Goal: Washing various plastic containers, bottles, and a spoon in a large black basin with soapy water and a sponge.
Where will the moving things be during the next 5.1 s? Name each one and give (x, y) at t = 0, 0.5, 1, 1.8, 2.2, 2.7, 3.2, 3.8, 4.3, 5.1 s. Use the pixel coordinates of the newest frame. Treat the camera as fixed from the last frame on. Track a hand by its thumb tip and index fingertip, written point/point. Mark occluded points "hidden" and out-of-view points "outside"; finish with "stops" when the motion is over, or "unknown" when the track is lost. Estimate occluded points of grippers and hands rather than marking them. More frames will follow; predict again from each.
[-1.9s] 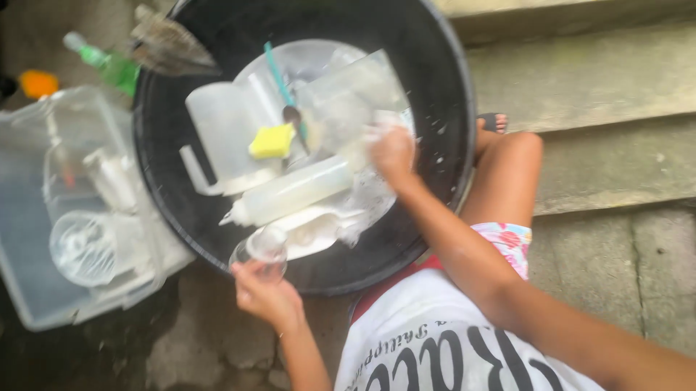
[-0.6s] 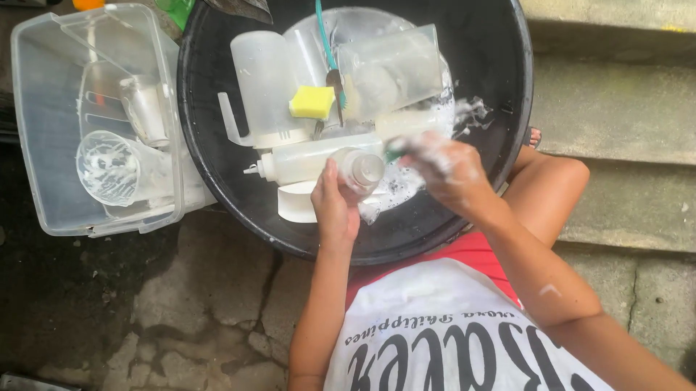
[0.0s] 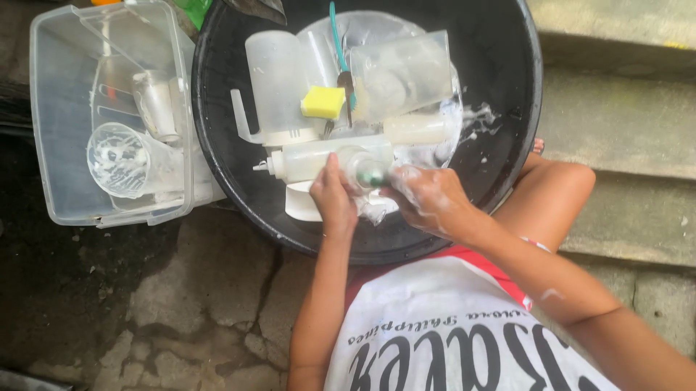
small clear bottle: (363, 169) (351, 169) (346, 174) (352, 172) (351, 165) (397, 165) (421, 151) (362, 129) (357, 140) (360, 125)
green cleaning brush: (386, 181) (375, 193) (370, 200) (385, 193) (369, 194) (487, 128) (473, 145) (443, 140) (411, 155) (407, 148)
left hand: (330, 158)/(342, 175) (323, 153)/(330, 177) (320, 156)/(331, 166) (319, 154)/(327, 172) (320, 149)/(335, 155) (394, 160)/(386, 166) (420, 170)/(424, 165) (338, 129)/(349, 121) (345, 145)/(341, 148) (339, 142)/(333, 141)
right hand: (392, 182)/(396, 176) (397, 195)/(381, 173) (397, 193)/(380, 179) (393, 201)/(381, 186) (384, 223)/(366, 205) (464, 148)/(464, 133) (469, 149)/(473, 139) (441, 141)/(443, 134) (406, 157)/(406, 145) (412, 164)/(409, 165)

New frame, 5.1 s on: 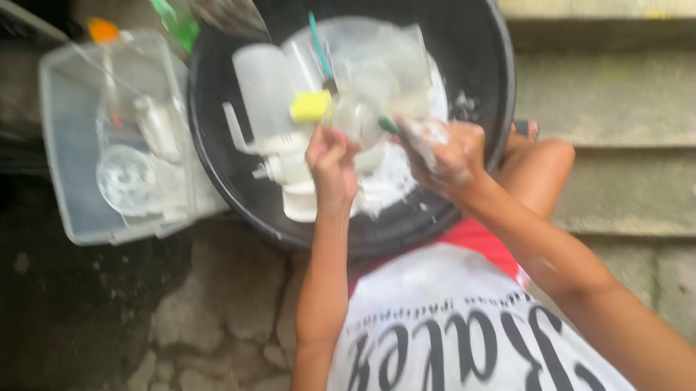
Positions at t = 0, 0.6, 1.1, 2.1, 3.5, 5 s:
small clear bottle: (357, 119) (351, 123) (329, 127) (352, 133) (349, 137) (333, 134)
green cleaning brush: (400, 133) (376, 156) (358, 162) (421, 126) (409, 141) (382, 145)
left hand: (339, 137)/(333, 136) (338, 145)/(331, 140) (319, 148)/(312, 149) (331, 145)/(333, 150) (346, 155)/(341, 167) (318, 152)/(315, 156)
right hand: (406, 148)/(403, 147) (399, 160)/(383, 144) (371, 165)/(360, 149) (431, 116)/(430, 133) (401, 144)/(403, 139) (392, 152)/(378, 141)

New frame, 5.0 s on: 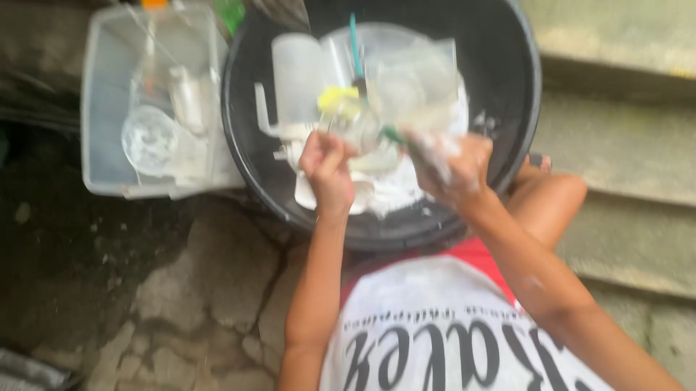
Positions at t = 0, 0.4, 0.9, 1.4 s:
small clear bottle: (352, 124) (388, 144) (427, 154) (398, 136)
green cleaning brush: (400, 139) (473, 140) (469, 148) hidden
left hand: (335, 139)/(331, 143) (388, 159)/(385, 157) (419, 169)/(419, 168) (395, 142)/(394, 139)
right hand: (409, 148)/(398, 135) (461, 139)/(470, 136) (460, 147)/(469, 148) (448, 166)/(444, 166)

